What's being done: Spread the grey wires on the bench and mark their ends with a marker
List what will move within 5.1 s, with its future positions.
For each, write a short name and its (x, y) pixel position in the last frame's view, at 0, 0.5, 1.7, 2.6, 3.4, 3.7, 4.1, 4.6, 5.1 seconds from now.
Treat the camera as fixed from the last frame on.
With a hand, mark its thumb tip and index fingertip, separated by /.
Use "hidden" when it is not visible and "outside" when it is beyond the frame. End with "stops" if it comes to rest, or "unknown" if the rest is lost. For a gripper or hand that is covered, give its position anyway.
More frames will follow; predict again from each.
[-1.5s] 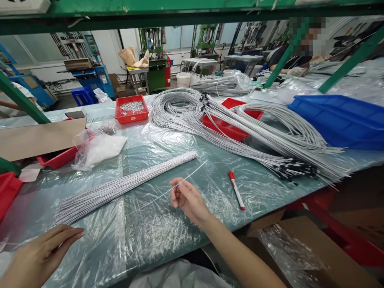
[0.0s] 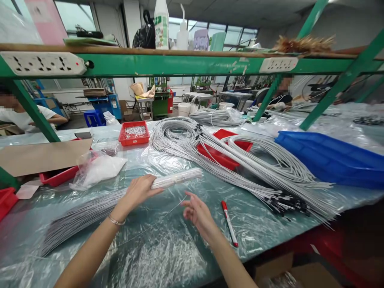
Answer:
bundle of straight grey wires: (125, 198) (126, 207) (117, 207) (117, 202) (108, 206) (117, 203) (114, 203) (112, 200) (106, 216)
clear plastic wrap strip with label: (179, 178) (180, 188) (178, 196) (173, 189) (173, 191) (169, 190) (173, 199) (172, 195) (176, 188)
left hand: (163, 190)/(156, 184) (157, 200)/(158, 193) (145, 206)/(149, 198) (146, 197)/(150, 189) (148, 200)/(151, 191) (148, 197)/(152, 189) (148, 196)/(150, 187) (144, 195)/(146, 186) (134, 217)/(140, 205)
right hand: (190, 196)/(186, 192) (184, 192)/(184, 194) (178, 201)/(179, 207) (175, 191)/(174, 195) (176, 190)/(175, 193) (176, 185)/(176, 190) (179, 208)/(181, 216) (167, 191)/(168, 204) (172, 184)/(169, 182)

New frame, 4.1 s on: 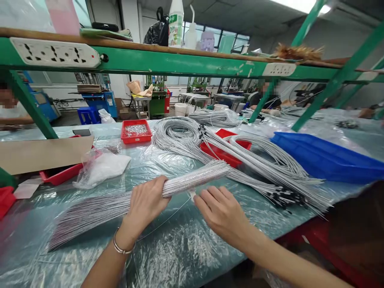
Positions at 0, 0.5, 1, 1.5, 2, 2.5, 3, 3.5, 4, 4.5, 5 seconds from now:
bundle of straight grey wires: (141, 196) (140, 194) (144, 208) (139, 181) (139, 183) (149, 213) (142, 194) (141, 193) (139, 194) (147, 194) (149, 199)
clear plastic wrap strip with label: (191, 193) (192, 188) (190, 183) (190, 180) (193, 184) (205, 182) (200, 206) (241, 209) (357, 219) (311, 194) (265, 180)
left hand: (166, 190)/(167, 182) (162, 189)/(164, 181) (158, 210)/(164, 198) (173, 187)/(169, 180) (175, 190)/(170, 181) (180, 234)/(175, 216) (176, 207)/(173, 195) (179, 200)/(173, 191) (178, 200)/(173, 191) (179, 202)/(174, 194) (179, 209)/(175, 199)
right hand: (202, 200)/(203, 209) (191, 184)/(190, 197) (187, 178)/(184, 177) (185, 174)/(183, 179) (211, 183)/(190, 177) (216, 172)/(208, 174) (217, 208)/(205, 209) unknown

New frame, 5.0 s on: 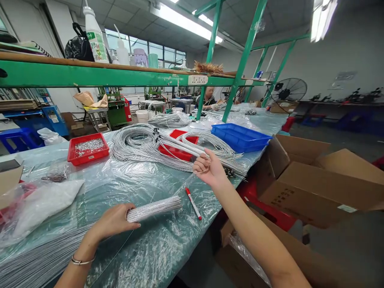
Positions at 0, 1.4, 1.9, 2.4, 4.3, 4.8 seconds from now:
bundle of straight grey wires: (102, 229) (95, 226) (95, 224) (96, 224) (95, 236) (95, 251)
clear plastic wrap strip with label: (196, 173) (187, 173) (185, 173) (188, 169) (201, 194) (181, 172)
left hand: (138, 225)/(135, 216) (132, 216)/(130, 208) (130, 216)/(130, 207) (131, 216)/(131, 207) (135, 223)/(134, 212) (133, 241)/(136, 229)
right hand: (204, 149)/(209, 159) (194, 165)/(204, 161) (191, 157)/(197, 153) (195, 161)/(204, 153) (192, 220)/(189, 230) (184, 170)/(180, 163)

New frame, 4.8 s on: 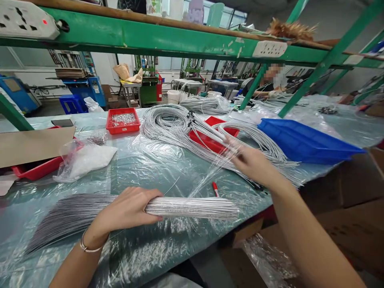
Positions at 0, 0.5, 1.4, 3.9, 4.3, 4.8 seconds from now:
bundle of straight grey wires: (123, 206) (119, 189) (120, 193) (114, 189) (123, 190) (127, 210)
clear plastic wrap strip with label: (221, 162) (205, 221) (186, 113) hidden hidden outside
left hand: (160, 213)/(162, 202) (156, 190)/(159, 181) (163, 186)/(161, 178) (83, 160)/(83, 155) (133, 169)/(128, 173) (135, 218)/(130, 201)
right hand: (226, 160)/(221, 151) (209, 216)/(214, 222) (193, 124)/(188, 122) (168, 228)/(153, 214) (152, 194)/(148, 176) (154, 205)/(155, 192)

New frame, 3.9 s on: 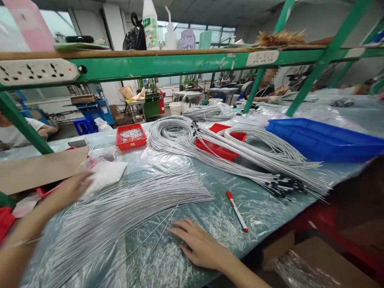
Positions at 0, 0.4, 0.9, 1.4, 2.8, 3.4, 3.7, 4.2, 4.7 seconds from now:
bundle of straight grey wires: (129, 204) (137, 205) (143, 226) (143, 230) (143, 216) (138, 217) (136, 219) (148, 222) (130, 182)
left hand: (101, 176)/(100, 172) (146, 182)/(141, 187) (151, 234)/(145, 216) (151, 241)/(144, 215) (144, 218)/(153, 209) (142, 221)/(152, 210) (141, 221)/(151, 209) (136, 248)/(146, 232) (104, 189)/(111, 183)
right hand: (187, 245)/(169, 229) (166, 208)/(161, 189) (169, 219)/(169, 206) (176, 228)/(169, 204) (193, 201)/(189, 199) (193, 204)/(189, 201) (193, 203)/(188, 200) (203, 193)/(198, 196) (180, 167)/(176, 164)

